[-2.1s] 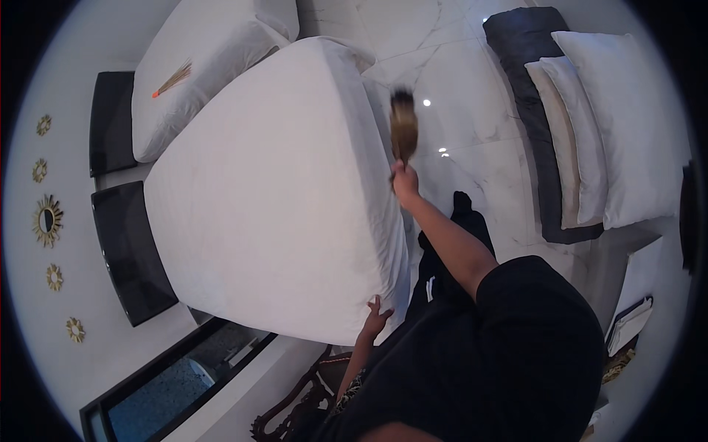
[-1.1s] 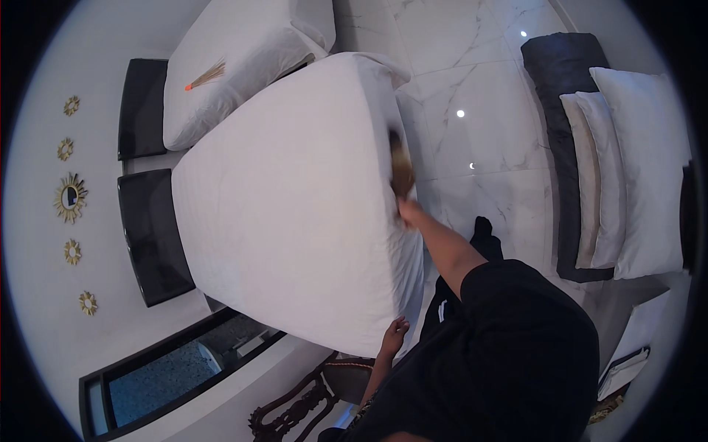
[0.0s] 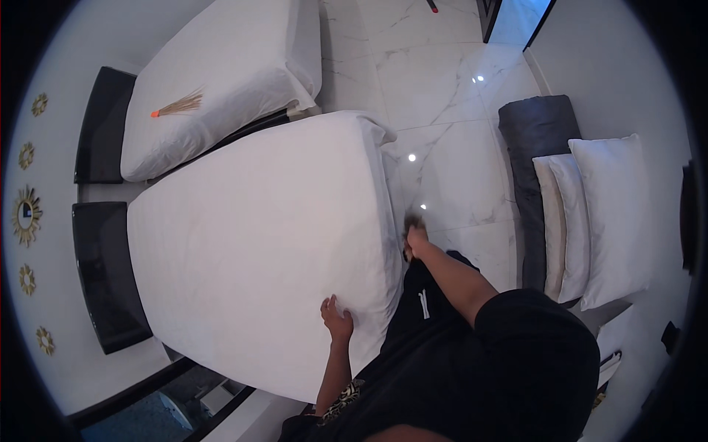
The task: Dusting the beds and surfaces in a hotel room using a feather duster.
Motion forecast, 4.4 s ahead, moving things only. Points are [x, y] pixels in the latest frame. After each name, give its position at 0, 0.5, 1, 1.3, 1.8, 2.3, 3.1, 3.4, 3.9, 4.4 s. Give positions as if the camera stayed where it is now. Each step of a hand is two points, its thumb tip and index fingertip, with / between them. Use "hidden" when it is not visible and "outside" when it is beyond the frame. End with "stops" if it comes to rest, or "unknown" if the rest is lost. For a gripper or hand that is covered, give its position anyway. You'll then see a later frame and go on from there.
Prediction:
brown feather duster: [414, 222] [381, 161] [414, 52] [413, 180] [380, 58] [413, 98] [414, 98] [315, 71] [386, 88] [315, 77]
left hand: [342, 312]/[329, 296] [349, 309]/[338, 297] [385, 287]/[375, 283] [403, 272]/[397, 269] [391, 236]/[388, 238] [369, 145]/[362, 141] [379, 134]/[379, 131] [405, 123]/[399, 125] [368, 130]/[336, 150] [373, 120]/[343, 151]
right hand: [411, 225]/[404, 233] [381, 182]/[379, 193] [404, 97]/[398, 103] [417, 195]/[417, 201] [400, 107]/[398, 107] [428, 103]/[436, 112] [421, 98]/[426, 104] [362, 79]/[365, 89] [401, 83]/[411, 84] [331, 59]/[344, 58]

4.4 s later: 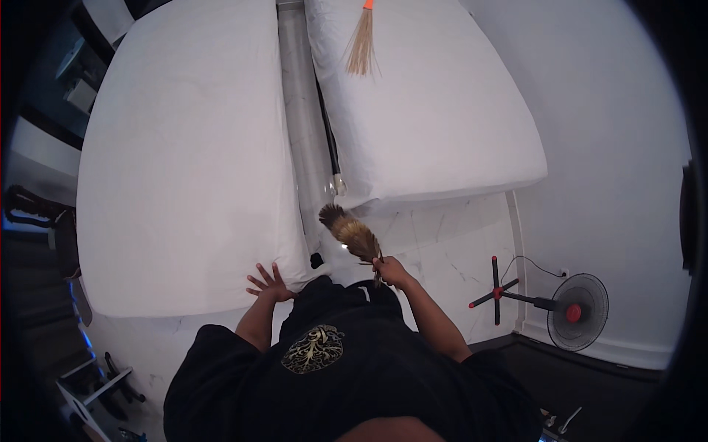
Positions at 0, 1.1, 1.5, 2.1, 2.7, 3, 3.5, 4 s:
brown feather duster: [354, 235] [241, 216] [231, 207] [221, 190] [253, 138] [255, 142] [267, 128] [279, 73]
stick broom with orange handle: [363, 35] [363, 35] [363, 35] [363, 35] [363, 35] [363, 35] [416, 80] [442, 98]
left hand: [301, 297]/[271, 264] [286, 211]/[293, 211] [273, 209]/[280, 207] [254, 209]/[259, 211] [272, 173]/[276, 177] [265, 177]/[269, 181] [267, 167]/[270, 172] [287, 110]/[292, 111]
right hand: [373, 257]/[375, 270] [292, 220]/[290, 220] [287, 218]/[282, 213] [296, 152]/[302, 151] [319, 145]/[321, 140] [351, 106]/[347, 93] [400, 140]/[410, 129] [302, 106]/[297, 117]

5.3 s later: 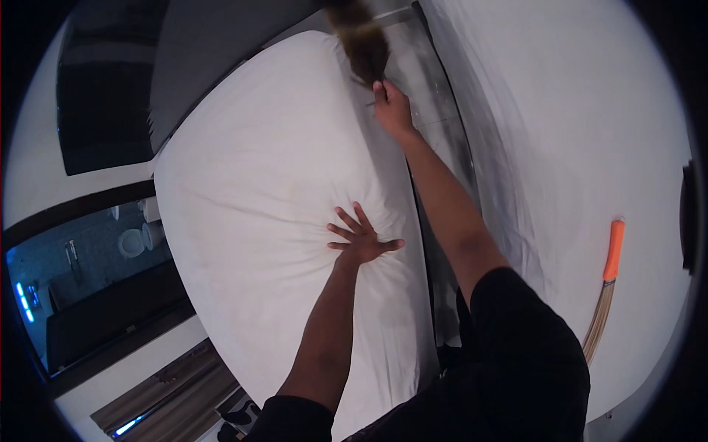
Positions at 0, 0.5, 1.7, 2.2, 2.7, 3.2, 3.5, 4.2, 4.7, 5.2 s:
brown feather duster: [361, 40] [372, 68] [381, 105] [403, 185] [411, 228] [438, 238] [442, 331] [433, 327] [408, 201] [427, 212]
left hand: [404, 243]/[352, 209] [401, 242]/[351, 212] [403, 234]/[350, 205] [399, 231]/[346, 192] [424, 314]/[423, 296] [426, 398]/[430, 388] [400, 399]/[392, 389] [398, 399]/[383, 382] [414, 407]/[395, 391] [429, 410]/[422, 395]
right hand: [376, 85]/[376, 91] [388, 78]/[389, 86] [396, 161]/[392, 167] [418, 228]/[414, 235] [421, 266]/[418, 273] [423, 291]/[420, 297] [434, 333]/[429, 341] [430, 326]/[428, 332] [407, 247]/[406, 255] [424, 267]/[417, 270]

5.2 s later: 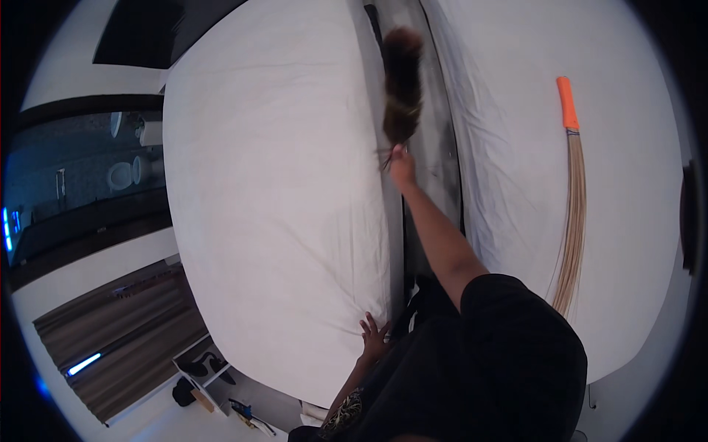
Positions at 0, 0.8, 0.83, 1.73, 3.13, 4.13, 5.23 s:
brown feather duster: [402, 97] [400, 306] [404, 307] [431, 210] [446, 317] [403, 361] [421, 373]
left hand: [397, 340]/[390, 320] [377, 369]/[372, 357] [371, 372]/[365, 361] [377, 391]/[362, 375] [389, 397]/[390, 388] [389, 408]/[388, 400] [350, 400]/[349, 394]
right hand: [396, 147]/[391, 157] [392, 293]/[391, 303] [397, 290]/[395, 300] [414, 263]/[406, 262] [422, 348]/[416, 340] [397, 377]/[391, 379] [403, 391]/[401, 388]

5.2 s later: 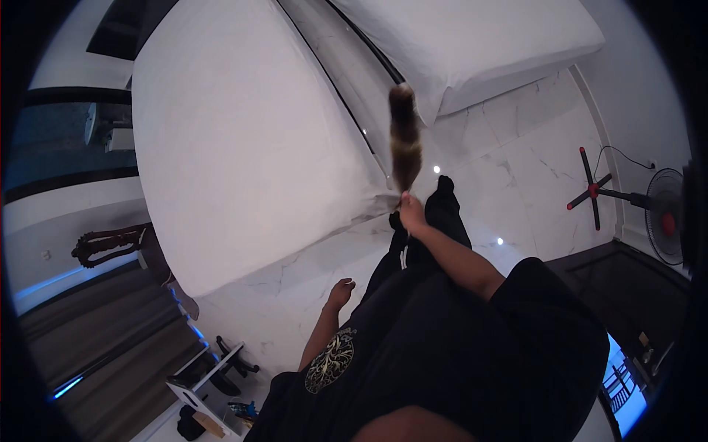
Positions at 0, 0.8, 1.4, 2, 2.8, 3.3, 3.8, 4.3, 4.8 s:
brown feather duster: [405, 144] [418, 235] [428, 69] [371, 118] [264, 73] [267, 47] [264, 11] outside outside
left hand: [353, 282]/[350, 279] [367, 287]/[365, 286] [430, 191]/[425, 186] [420, 131]/[424, 139] [288, 91]/[292, 92] [271, 66]/[272, 70] [260, 28]/[261, 32] [261, 10]/[261, 12] outside
right hand: [407, 197]/[403, 202] [419, 233]/[421, 234] [460, 116]/[462, 123] [428, 135]/[427, 142] [467, 102]/[471, 107] [400, 27]/[401, 33] outside/[377, 1] outside outside

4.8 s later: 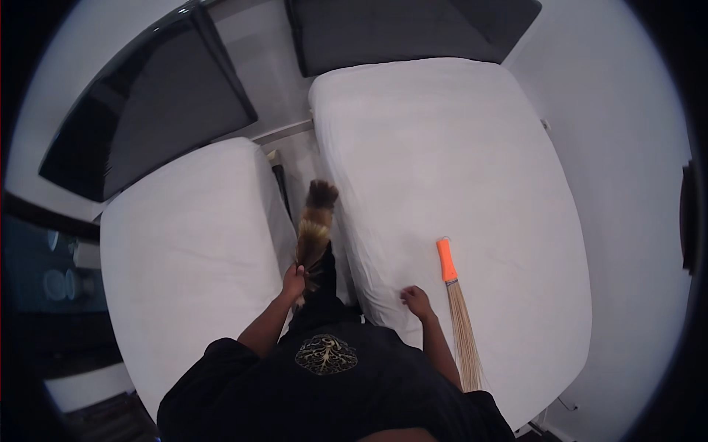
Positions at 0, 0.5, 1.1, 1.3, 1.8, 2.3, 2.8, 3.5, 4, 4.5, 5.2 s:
brown feather duster: [315, 229] [364, 190] [341, 181] [372, 203] [421, 230] [449, 248] [422, 222] [386, 162] [485, 143] [416, 146] [451, 143]
stick broom with orange handle: [458, 309] [458, 309] [459, 317] [445, 309] outside hidden hidden hidden hidden hidden hidden
left hand: [303, 267]/[304, 270] [348, 230]/[351, 234] [337, 220]/[340, 223] [371, 247]/[373, 251] [396, 265]/[398, 267] [410, 277]/[411, 281] [392, 260]/[404, 258] [339, 125]/[334, 119] [341, 147]/[336, 139] [428, 186]/[414, 152] [436, 205]/[413, 168]
right hand: [402, 293]/[403, 294] [368, 251]/[382, 245] [451, 317]/[467, 312] [439, 312]/[454, 304] outside [363, 374]/[367, 375] [408, 257]/[402, 260] [410, 188]/[411, 182] [471, 153]/[470, 158] [449, 169]/[450, 168] [480, 159]/[478, 159]

